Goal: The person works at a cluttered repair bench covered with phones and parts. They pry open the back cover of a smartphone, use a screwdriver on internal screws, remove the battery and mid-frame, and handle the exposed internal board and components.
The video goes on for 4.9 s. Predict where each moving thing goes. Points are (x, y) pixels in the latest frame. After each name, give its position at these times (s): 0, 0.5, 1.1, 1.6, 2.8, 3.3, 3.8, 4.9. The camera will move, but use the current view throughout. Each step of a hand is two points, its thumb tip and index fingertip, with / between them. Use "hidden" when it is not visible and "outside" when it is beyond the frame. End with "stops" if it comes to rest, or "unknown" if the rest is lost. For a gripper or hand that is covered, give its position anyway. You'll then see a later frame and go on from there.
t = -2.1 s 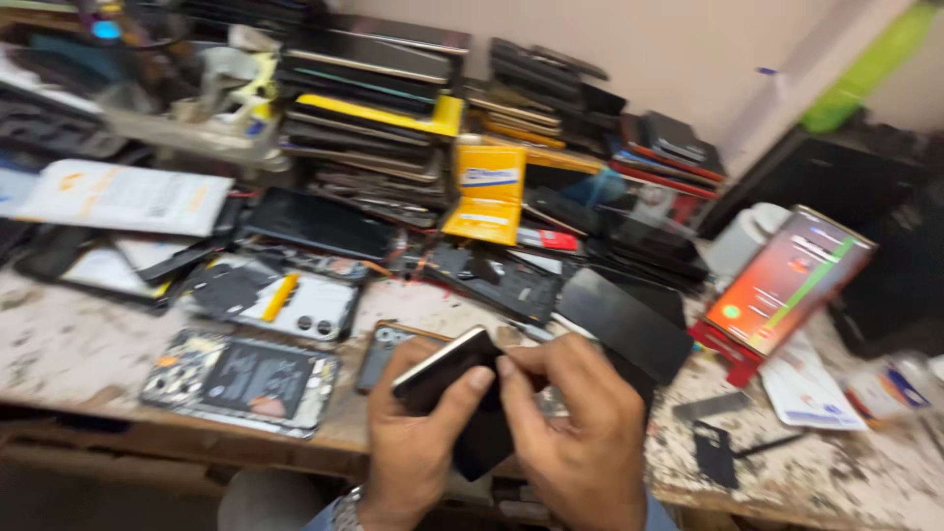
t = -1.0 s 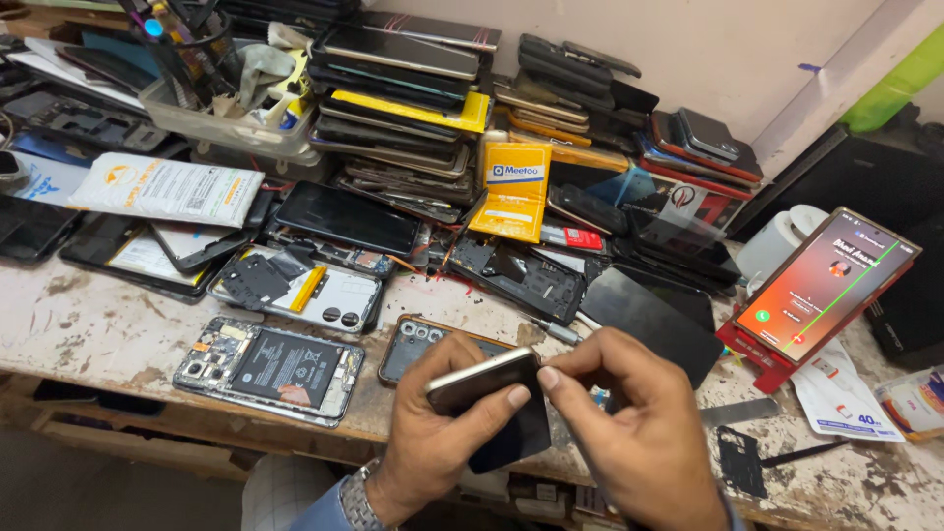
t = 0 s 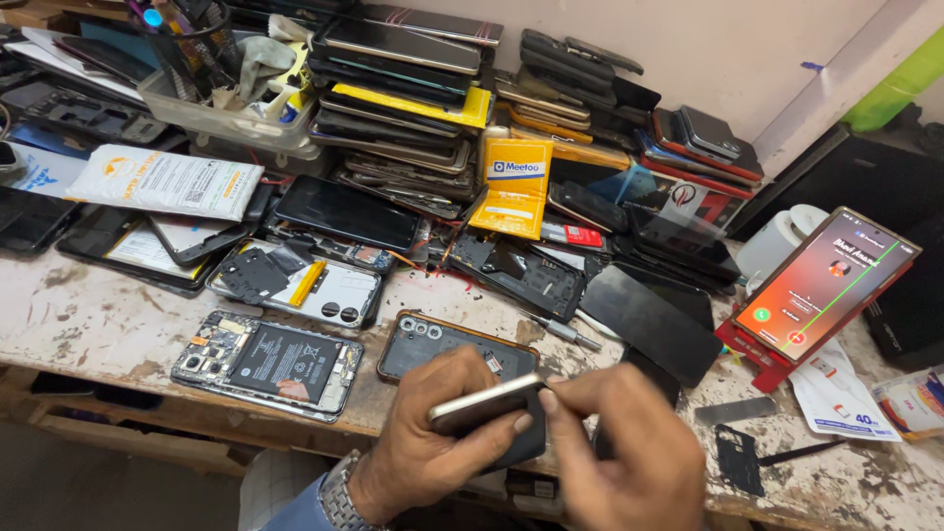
gold-framed smartphone: (493, 412) (483, 412) (496, 426) (500, 420) (482, 421) (480, 407) (458, 367) (396, 366)
thin metal pry tool: hidden (617, 451) (573, 413) (566, 398) (529, 405) (574, 427) (527, 412) hidden
left hand: (520, 423)/(498, 416) (509, 424)/(480, 414) (515, 444)/(496, 425) (523, 435)/(500, 423) (494, 440)/(463, 420) (492, 437)/(470, 410) (434, 301)/(443, 283) (376, 343)/(400, 325)
right hand: (551, 397)/(562, 393) (564, 417)/(563, 402) (589, 416)/(585, 401) (578, 410)/(582, 391) (546, 420)/(540, 403) (550, 392)/(546, 394) (547, 413)/(535, 398) (750, 342)/(775, 322)

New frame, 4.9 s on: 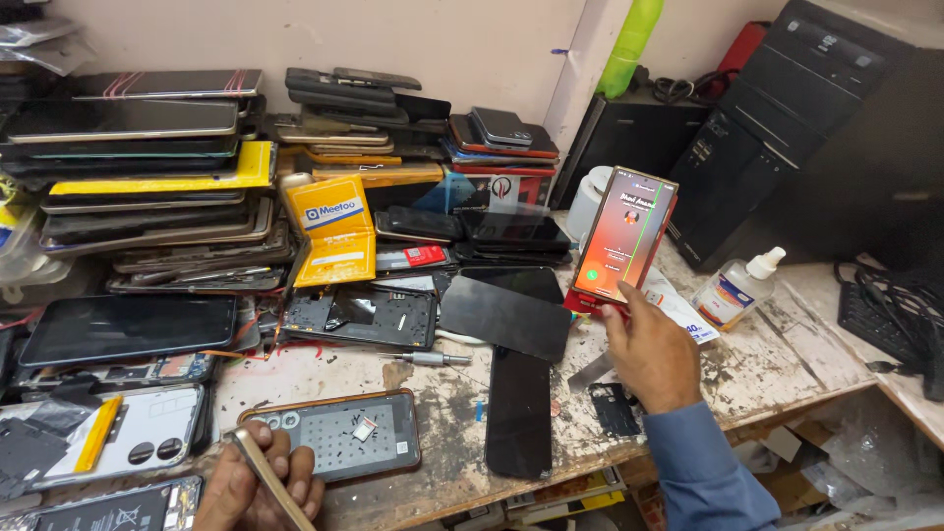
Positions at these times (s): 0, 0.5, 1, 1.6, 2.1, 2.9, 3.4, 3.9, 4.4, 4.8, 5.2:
gold-framed smartphone: (274, 484) (275, 481) (262, 489) (307, 520) (337, 510) (347, 487) (314, 434) (337, 396) (347, 402) (350, 397) (349, 388)
smartphone with lit call screen and green line: (624, 236) (635, 235) (639, 241) (655, 236) (511, 373) hidden hidden hidden hidden hidden hidden
thin metal pry tool: hidden hidden hidden hidden hidden hidden hidden (444, 344) (397, 363) stops
left hand: (237, 472)/(266, 434) (240, 470)/(270, 434) (232, 479)/(259, 444) (253, 476)/(271, 439) (278, 450)/(294, 427) (298, 412)/(321, 386) (290, 370)/(290, 342) (366, 409)/(325, 381) (378, 422)/(336, 392) (378, 414)/(337, 397) (374, 406)/(327, 391)
right hand: (605, 307)/(619, 281) (598, 284)/(672, 244) (579, 287)/(686, 244) (600, 282)/(710, 246) (488, 465)/(561, 319) (527, 438)/(531, 317) (450, 356)/(414, 328) (459, 341)/(451, 318) (414, 362)/(403, 345) (402, 365)/(393, 349) (382, 371)/(377, 374)

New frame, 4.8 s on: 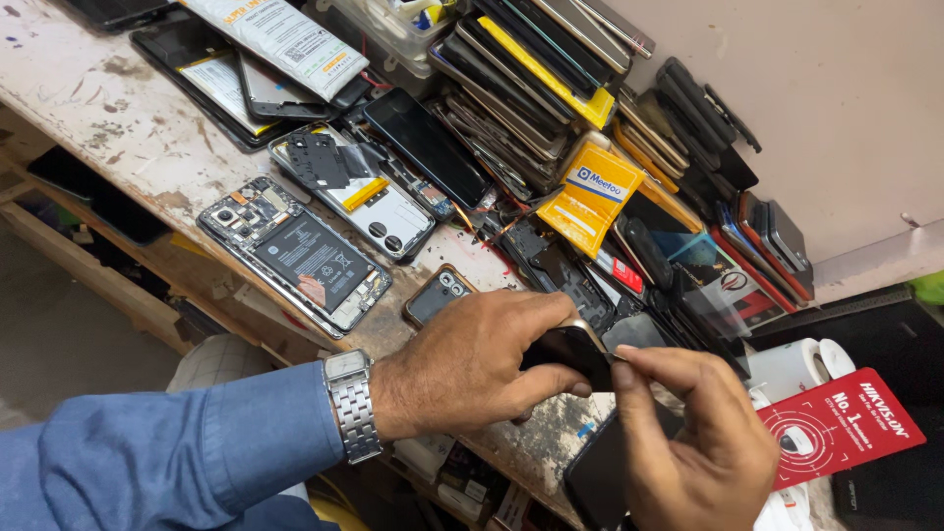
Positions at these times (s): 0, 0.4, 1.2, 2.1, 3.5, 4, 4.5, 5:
gold-framed smartphone: (569, 354) (572, 347) (588, 381) (597, 402) (612, 426) (632, 393) (544, 280) (533, 277)
thin metal pry tool: (612, 358) (614, 364) (619, 375) (645, 402) (648, 420) (636, 405) (624, 388) (612, 371)
left hand: (583, 388)/(557, 344) (577, 378)/(555, 333) (582, 414)/(562, 361) (572, 417)/(570, 391) (562, 423)/(571, 401) (591, 408)/(603, 362) (551, 255)/(539, 226) (550, 252)/(533, 216)
right hand: (620, 368)/(633, 351) (607, 359)/(617, 359) (623, 383)/(630, 380) (660, 419)/(669, 399) (659, 444)/(667, 434) (621, 415)/(648, 404) (573, 380)/(598, 364) (621, 381)/(636, 369)

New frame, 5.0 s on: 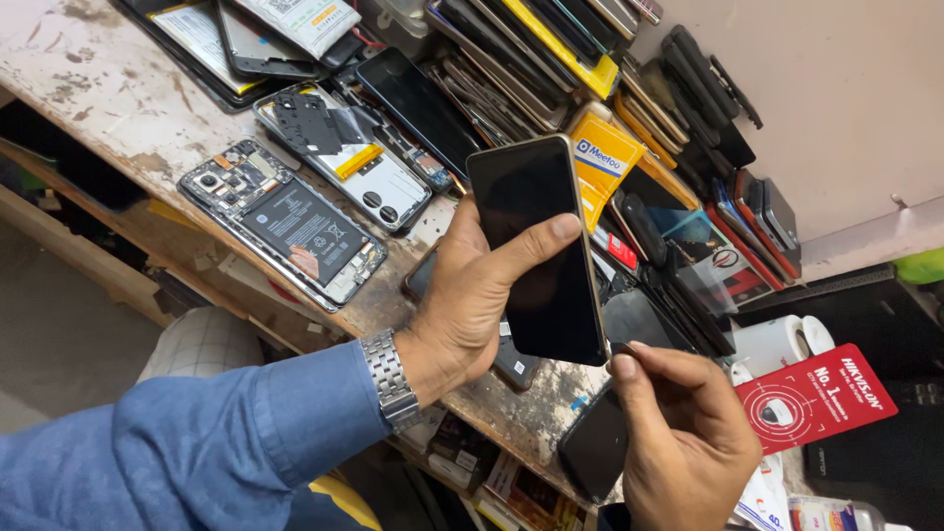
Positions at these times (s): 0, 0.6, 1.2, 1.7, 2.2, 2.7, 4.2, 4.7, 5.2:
gold-framed smartphone: (540, 254) (542, 254) (533, 268) (537, 264) (527, 274) (542, 293) (547, 302) (524, 273) (539, 264)
thin metal pry tool: (615, 351) (604, 338) (594, 326) (599, 327) (614, 327) (604, 309) hidden (638, 343) hidden
left hand: (560, 228)/(541, 189) (581, 239)/(546, 194) (566, 256)/(539, 202) (558, 235)/(542, 202) (553, 225)/(546, 199) (571, 251)/(565, 230) (581, 271)/(581, 249) (542, 210)/(546, 206) (567, 240)/(537, 195)
right hand: (625, 360)/(641, 349) (605, 344)/(622, 345) (593, 338)/(599, 340) (600, 342)/(615, 333) (619, 334)/(634, 329) (604, 317)/(619, 316) (606, 325)/(623, 328) (657, 344)/(675, 339) (574, 394)/(591, 355)

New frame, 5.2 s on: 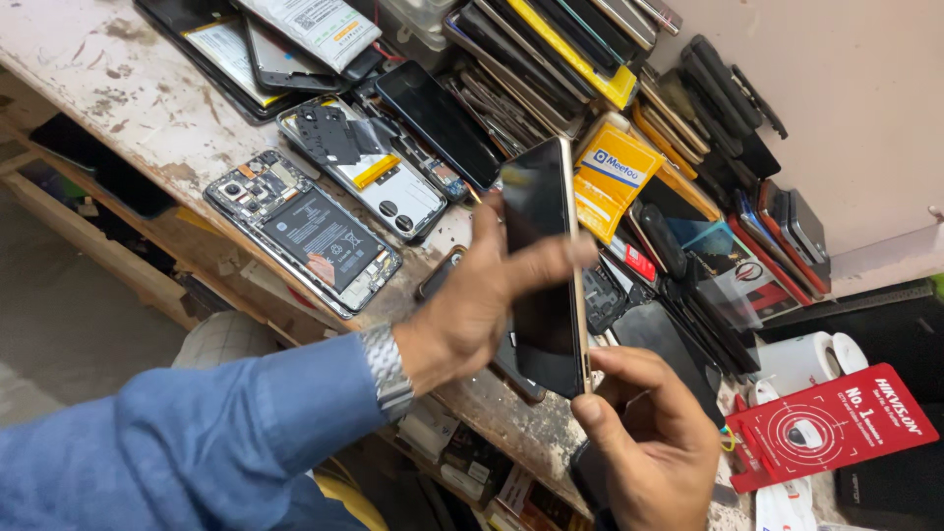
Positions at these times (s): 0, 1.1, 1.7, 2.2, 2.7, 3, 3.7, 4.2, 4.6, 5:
gold-framed smartphone: (546, 268) (555, 277) (565, 315) (571, 318) (558, 310) (556, 308) (598, 302) (581, 308) (587, 321) (574, 306)
thin metal pry tool: hidden hidden (640, 297) (637, 294) (647, 305) (652, 312) (668, 329) (650, 332) (636, 333) (638, 322)
left hand: (572, 244)/(545, 200) (596, 280)/(552, 213) (596, 268)/(605, 244) (602, 281)/(605, 260) (586, 277)/(583, 268) (588, 288)/(588, 280) (610, 342)/(589, 307) (596, 350)/(565, 306) (599, 380)/(570, 306) (580, 359)/(584, 241)
right hand: (581, 402)/(599, 362) (673, 356)/(658, 310) (645, 309)/(659, 294) (637, 303)/(654, 307) (625, 293)/(639, 292) (635, 302)/(636, 290) (678, 346)/(699, 328) (633, 339)/(640, 336) (645, 350)/(651, 339) (647, 335)/(655, 324)

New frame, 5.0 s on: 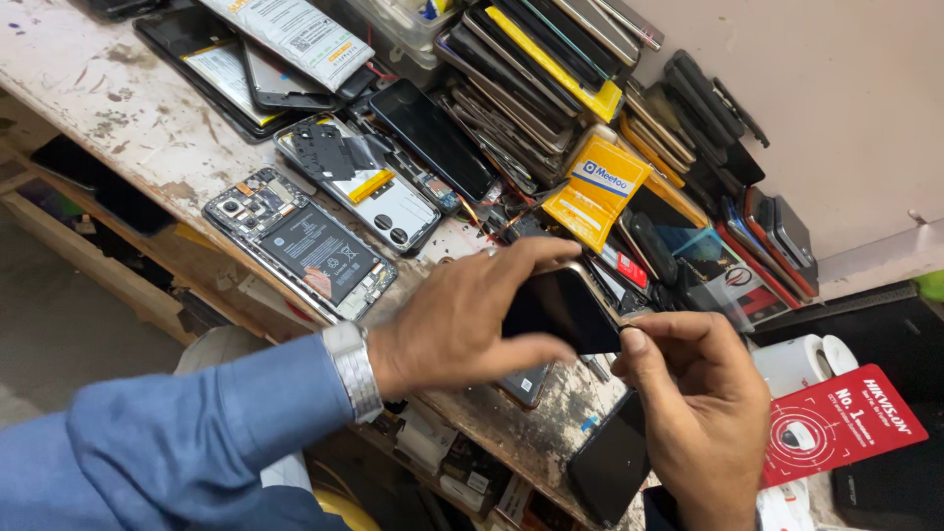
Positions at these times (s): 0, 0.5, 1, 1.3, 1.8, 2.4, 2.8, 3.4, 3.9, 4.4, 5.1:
gold-framed smartphone: (563, 310) (548, 231) (522, 240) (528, 243) (535, 241) (511, 245) (537, 250) (507, 232) (468, 220) (473, 233) (490, 257)
thin metal pry tool: (625, 324) (692, 321) (604, 395) (609, 396) (595, 389) (578, 380) (536, 404) (580, 358) (613, 323) (572, 371) (573, 373)
small silver screwdriver: (593, 364) (593, 364) (593, 364) (593, 364) (593, 364) (593, 364) (593, 364) (593, 364) (593, 364) (593, 364) (586, 339)
left hand: (570, 361)/(570, 247) (582, 286)/(533, 140) (542, 222)/(513, 165) (545, 224)/(526, 173) (525, 212)/(539, 156) (510, 207)/(540, 153) (527, 235)/(583, 176) (532, 251)/(528, 218) (454, 168)/(501, 189) (419, 159)/(507, 199) (454, 176)/(531, 234)
right hand: (634, 337)/(641, 325) (690, 328)/(721, 319) (569, 356)/(572, 327) (575, 356)/(580, 336) (548, 364)/(541, 318) (563, 358)/(533, 307) (542, 348)/(533, 338) (558, 322)/(576, 325) (629, 325)/(619, 308) (586, 346)/(593, 343) (608, 356)/(619, 335)

